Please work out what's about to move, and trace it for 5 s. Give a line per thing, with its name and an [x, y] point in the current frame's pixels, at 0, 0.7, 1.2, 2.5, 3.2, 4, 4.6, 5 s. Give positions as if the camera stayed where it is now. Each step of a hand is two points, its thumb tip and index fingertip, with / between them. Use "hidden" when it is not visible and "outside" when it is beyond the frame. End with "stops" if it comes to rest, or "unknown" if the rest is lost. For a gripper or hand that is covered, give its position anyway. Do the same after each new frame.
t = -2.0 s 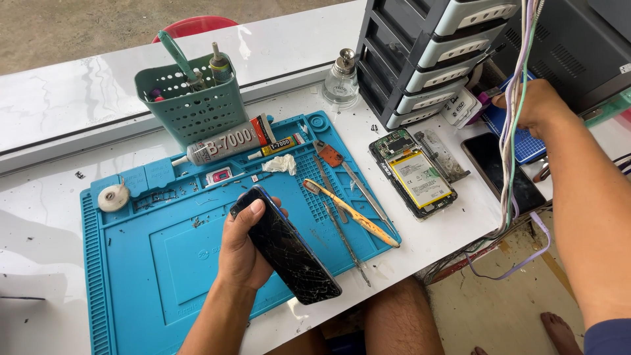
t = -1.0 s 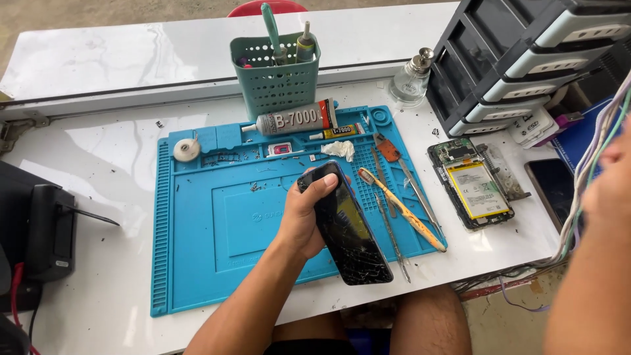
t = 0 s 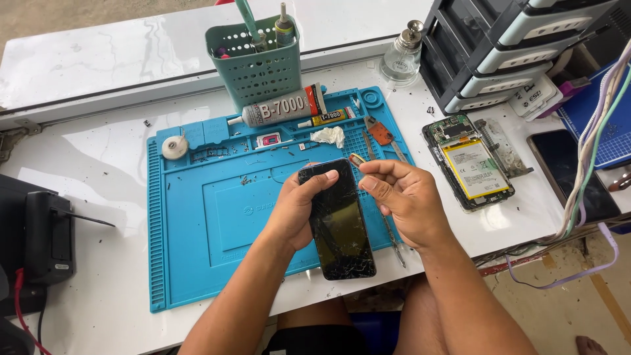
left hand: [338, 173]/[340, 173] [343, 177]/[342, 176] [345, 178]/[340, 180] [346, 179]/[340, 183] [347, 179]/[342, 183] [351, 181]/[347, 184] [345, 180]/[343, 185] [341, 175]/[339, 180]
right hand: [366, 179]/[362, 167] [363, 185]/[360, 176] [364, 186]/[361, 179] [363, 189]/[362, 180] [362, 192]/[363, 180] [361, 179]/[356, 183] [355, 199]/[355, 182] [360, 190]/[358, 184]

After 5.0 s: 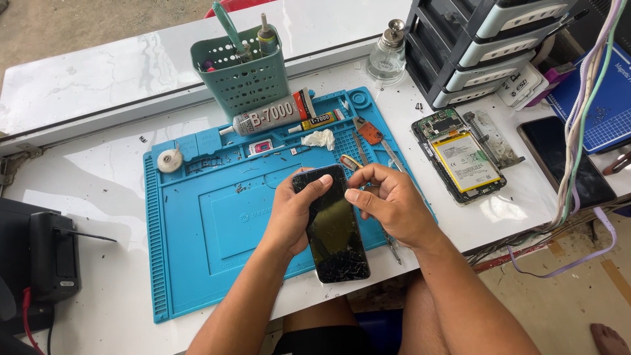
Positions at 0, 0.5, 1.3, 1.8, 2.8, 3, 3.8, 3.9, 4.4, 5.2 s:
cracked black smartphone: [332, 225] [332, 228] [327, 252] [326, 256] [314, 172] [290, 185] [291, 173] [292, 173] [292, 178] [291, 178]
left hand: [330, 177]/[329, 182] [330, 181]/[329, 184] [340, 192]/[350, 198] [336, 194]/[341, 198] [356, 204]/[360, 189] [336, 193]/[351, 184] [314, 178]/[323, 173] [314, 178]/[326, 175] [323, 181]/[336, 181] [325, 185]/[336, 182]
right hand: [349, 191]/[348, 185] [350, 187]/[351, 199] [350, 198]/[333, 180] [340, 235]/[330, 183] [377, 173]/[377, 147] [355, 188]/[354, 161] [512, 144]/[524, 133] [569, 123]/[583, 118] [609, 53]/[592, 52] [560, 61]/[564, 63]

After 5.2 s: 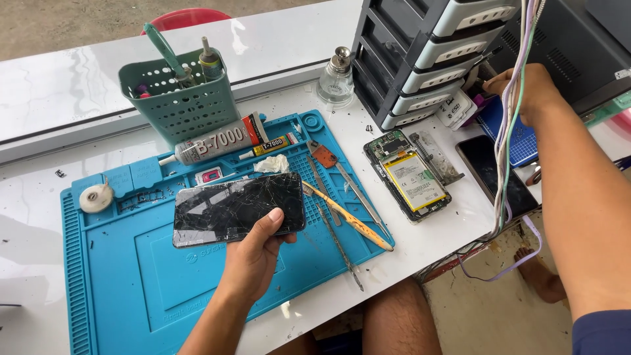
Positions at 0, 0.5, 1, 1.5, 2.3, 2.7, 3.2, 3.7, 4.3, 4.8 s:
left hand: [276, 214]/[288, 209] [275, 214]/[288, 209] [268, 214]/[285, 213] [272, 214]/[287, 211] [290, 215]/[300, 225] [295, 216]/[301, 227] [299, 214]/[303, 220] [302, 215]/[305, 220] [303, 215]/[299, 245] [304, 216]/[300, 204]
right hand: [482, 87]/[485, 88] [487, 100]/[500, 107] [504, 117]/[501, 127] [521, 96]/[521, 92] [329, 206]/[322, 201] [328, 210]/[317, 205] [325, 213]/[317, 206] [321, 214]/[319, 208] [318, 213]/[316, 211] [318, 211]/[314, 217]

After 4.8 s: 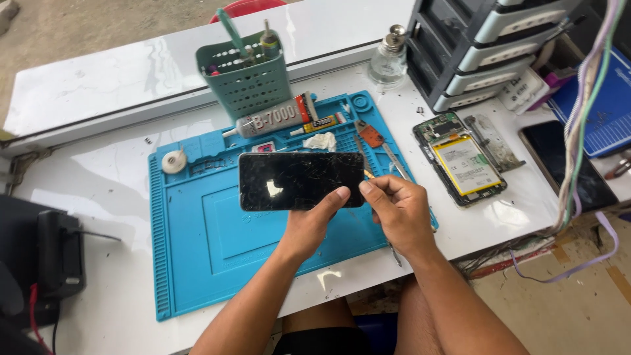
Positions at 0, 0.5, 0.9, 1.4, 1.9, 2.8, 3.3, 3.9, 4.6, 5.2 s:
cracked black smartphone: [302, 181] [297, 178] [298, 179] [300, 178] [308, 181] [320, 186] [319, 186] [321, 179] [346, 189] [339, 197]
left hand: [351, 188]/[347, 179] [343, 187]/[336, 181] [344, 187]/[339, 179] [340, 191]/[341, 191] [341, 190]/[340, 188] [338, 196]/[336, 204] [349, 208]/[346, 202] [353, 204]/[348, 205] [373, 230]/[336, 149] [350, 224]/[320, 175]
right hand: [365, 184]/[360, 190] [361, 195]/[360, 189] [367, 190]/[361, 192] [364, 187]/[359, 195] [362, 192]/[359, 179] [341, 229]/[356, 161] [366, 211]/[362, 172] [377, 198]/[374, 165] [403, 188]/[395, 152] [393, 176]/[398, 155]

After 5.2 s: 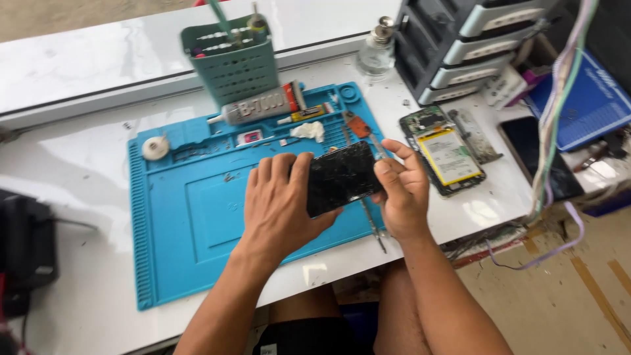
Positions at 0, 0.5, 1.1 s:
cracked black smartphone: [326, 184] [143, 203] [146, 207]
left hand: [337, 210]/[308, 161] [177, 213]/[113, 214] [172, 203]/[119, 224]
right hand: [380, 164]/[385, 144] [402, 162]/[405, 152] [372, 214]/[378, 220]

